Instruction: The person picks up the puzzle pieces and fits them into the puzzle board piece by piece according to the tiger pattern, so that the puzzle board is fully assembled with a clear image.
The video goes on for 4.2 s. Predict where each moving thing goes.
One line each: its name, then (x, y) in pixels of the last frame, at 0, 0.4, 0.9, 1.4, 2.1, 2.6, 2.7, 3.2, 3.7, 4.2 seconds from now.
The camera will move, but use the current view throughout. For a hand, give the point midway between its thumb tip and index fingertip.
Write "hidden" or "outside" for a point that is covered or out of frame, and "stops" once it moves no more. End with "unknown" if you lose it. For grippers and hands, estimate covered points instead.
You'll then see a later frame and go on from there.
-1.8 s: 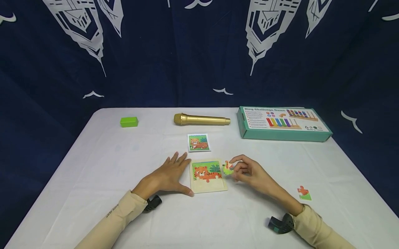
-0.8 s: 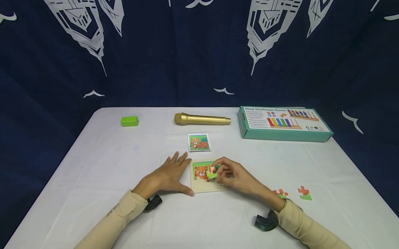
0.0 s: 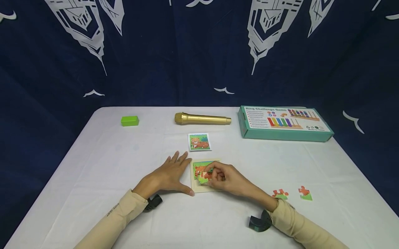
green corner puzzle piece with tiger paw: (203, 177) (201, 181) stops
right hand: (211, 179) (208, 182) (206, 183) (207, 183) (206, 186) (207, 185) (207, 184) (213, 183) (245, 182) (276, 190)

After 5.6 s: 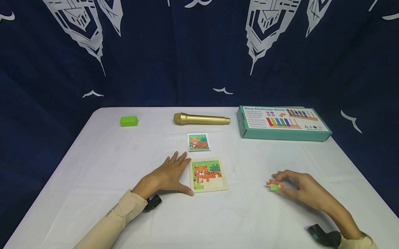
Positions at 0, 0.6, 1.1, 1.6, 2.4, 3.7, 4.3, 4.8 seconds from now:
orange and green edge puzzle piece: (274, 185) (261, 172) (245, 166) (233, 164) (218, 171) (217, 170) (211, 175) (208, 181)
right hand: (280, 186) (266, 174) (251, 168) (239, 166) (223, 172) (223, 172) (215, 176) (211, 183)

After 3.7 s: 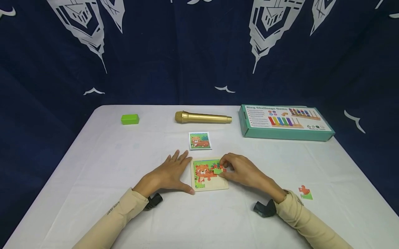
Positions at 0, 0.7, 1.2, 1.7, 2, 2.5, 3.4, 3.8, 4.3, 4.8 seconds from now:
orange and green edge puzzle piece: (218, 169) (212, 174) (209, 180) stops
right hand: (225, 171) (216, 175) (213, 182) (214, 182) (214, 182) (214, 183) (216, 184) (220, 184) (263, 179) (298, 188)

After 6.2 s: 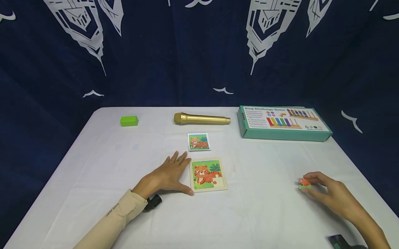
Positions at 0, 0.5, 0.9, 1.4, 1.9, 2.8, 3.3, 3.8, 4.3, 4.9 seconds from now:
orange and green corner puzzle piece: (305, 184) (298, 177) (284, 170) (266, 166) (251, 164) (236, 164) (229, 167) (222, 173) (218, 179) hidden
right hand: (307, 184) (301, 178) (286, 171) (269, 165) (256, 164) (244, 165) (237, 168) (229, 175) (225, 180) unknown

